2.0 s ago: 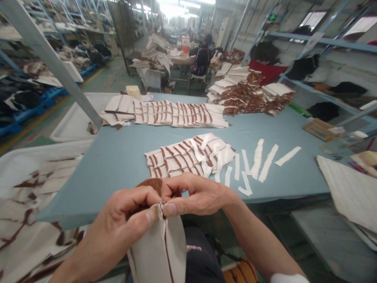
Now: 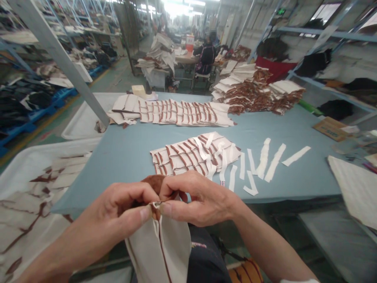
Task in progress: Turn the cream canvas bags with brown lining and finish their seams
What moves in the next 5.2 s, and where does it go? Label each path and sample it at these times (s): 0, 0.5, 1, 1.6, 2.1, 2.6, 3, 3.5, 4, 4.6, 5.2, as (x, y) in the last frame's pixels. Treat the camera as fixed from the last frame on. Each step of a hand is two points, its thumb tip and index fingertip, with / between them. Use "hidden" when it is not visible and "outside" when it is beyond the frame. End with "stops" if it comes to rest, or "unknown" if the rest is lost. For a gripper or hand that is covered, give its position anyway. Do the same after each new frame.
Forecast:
cream canvas bag with brown lining: (159, 240) (161, 233) (171, 224) (172, 225) (173, 226) (171, 241) (168, 240) (167, 246) (165, 239) (167, 237) (182, 234)
left hand: (157, 208)/(150, 223) (152, 200)/(148, 216) (151, 189)/(136, 205) (161, 186)/(154, 205) unknown
right hand: (158, 214)/(169, 210) (163, 199)/(166, 206) (158, 188)/(166, 191) (165, 200)/(165, 193) (165, 221)/(169, 212) (157, 228)/(163, 225) (165, 214)/(165, 219) (161, 211)/(162, 215) (159, 219)/(162, 220) (155, 229)/(164, 220) (179, 222)/(178, 222)

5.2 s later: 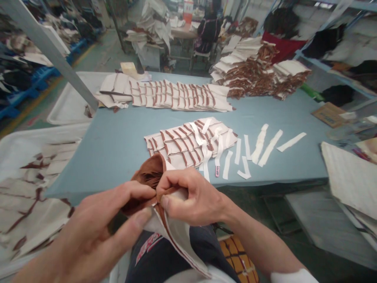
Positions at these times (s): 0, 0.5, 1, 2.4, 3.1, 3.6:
cream canvas bag with brown lining: (168, 216) (167, 231) (185, 238) (166, 232) (169, 221) (168, 212)
left hand: (144, 202)/(152, 202) (146, 203)/(149, 212) (176, 199)/(158, 228) (160, 244)/outside (169, 212)/(154, 245) (156, 196)/(146, 224)
right hand: (166, 205)/(164, 205) (155, 212)/(163, 208) (179, 209)/(179, 215) (149, 254)/(176, 229) (162, 187)/(174, 199) (162, 169)/(182, 183)

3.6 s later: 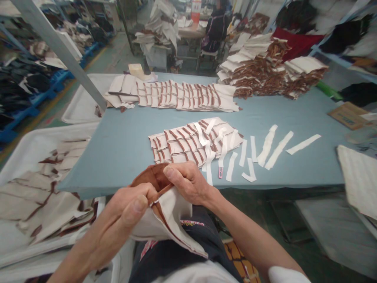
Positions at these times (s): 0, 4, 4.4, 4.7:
cream canvas bag with brown lining: (164, 211) hidden (171, 184) (185, 180)
white fabric strip: (208, 161) (218, 140) (215, 120) (178, 142)
right hand: (159, 168)/(180, 183) (214, 135)/(213, 137) (205, 126)/(208, 132) (182, 155)/(187, 156)

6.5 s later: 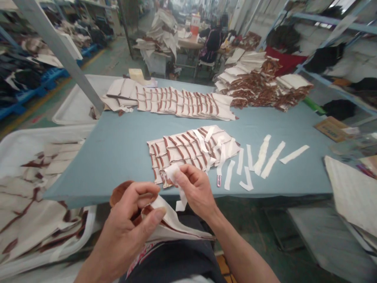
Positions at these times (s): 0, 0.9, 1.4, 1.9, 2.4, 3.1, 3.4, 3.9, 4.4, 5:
cream canvas bag with brown lining: (162, 219) (156, 211) (151, 216) (150, 218) (150, 217) (151, 213) (154, 208) (148, 196) (156, 209) (170, 231)
white fabric strip: (176, 181) (171, 195) (161, 203) (156, 207) (155, 204) (156, 205) (160, 200) (159, 201) (162, 214) (170, 226)
left hand: (161, 204)/(153, 197) (153, 213)/(154, 224) (147, 198)/(146, 218) (145, 193)/(140, 216) (149, 194)/(142, 218) (146, 190)/(144, 214) (153, 200)/(152, 202) (146, 198)/(152, 205) (152, 200)/(159, 209) (155, 206)/(160, 217)
right hand: (170, 170)/(169, 180) (168, 190)/(172, 204) (154, 198)/(161, 208) (154, 197)/(159, 210) (151, 195)/(161, 202) (148, 197)/(159, 202) (151, 193)/(162, 198) (148, 195)/(162, 196) (153, 195)/(163, 198) (166, 188)/(159, 183)

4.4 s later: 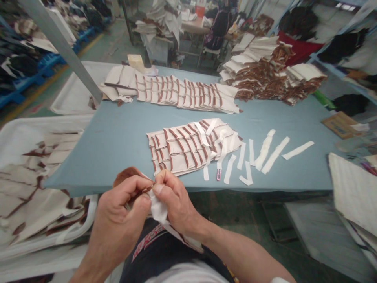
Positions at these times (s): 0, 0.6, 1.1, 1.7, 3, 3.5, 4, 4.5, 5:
cream canvas bag with brown lining: (152, 203) (165, 225) (165, 246) (175, 252) (168, 266) (182, 278) (182, 272) (176, 278) (172, 264)
white fabric strip: (158, 208) (165, 221) (170, 251) (172, 275) (172, 280) outside outside outside (175, 273)
left hand: (148, 194)/(155, 203) (149, 201)/(155, 212) (150, 225)/(158, 236) (146, 230)/(162, 228) (148, 236)/(150, 255) unknown
right hand: (149, 189)/(159, 192) (162, 181)/(155, 176) (159, 229)/(162, 219) (160, 260)/(171, 247) (176, 254)/(174, 254) (174, 254)/(186, 249) (181, 246)/(185, 250) (174, 242)/(175, 239) (171, 223)/(177, 229)

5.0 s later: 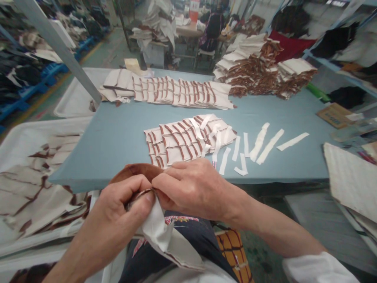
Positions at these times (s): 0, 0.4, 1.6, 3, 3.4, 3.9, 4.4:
cream canvas bag with brown lining: (154, 216) (155, 211) (151, 201) (154, 199) (155, 200) (153, 197) (155, 214)
white fabric strip: (156, 222) (157, 216) (154, 213) (154, 214) (154, 219) (161, 251) hidden
left hand: (152, 190)/(141, 213) (153, 186)/(148, 205) unknown
right hand: (154, 185)/(161, 192) (163, 180)/(161, 189) (164, 189)/(155, 190) (162, 189)/(163, 194) (142, 204)/(171, 197) (152, 247)/(176, 238) outside/(177, 263)

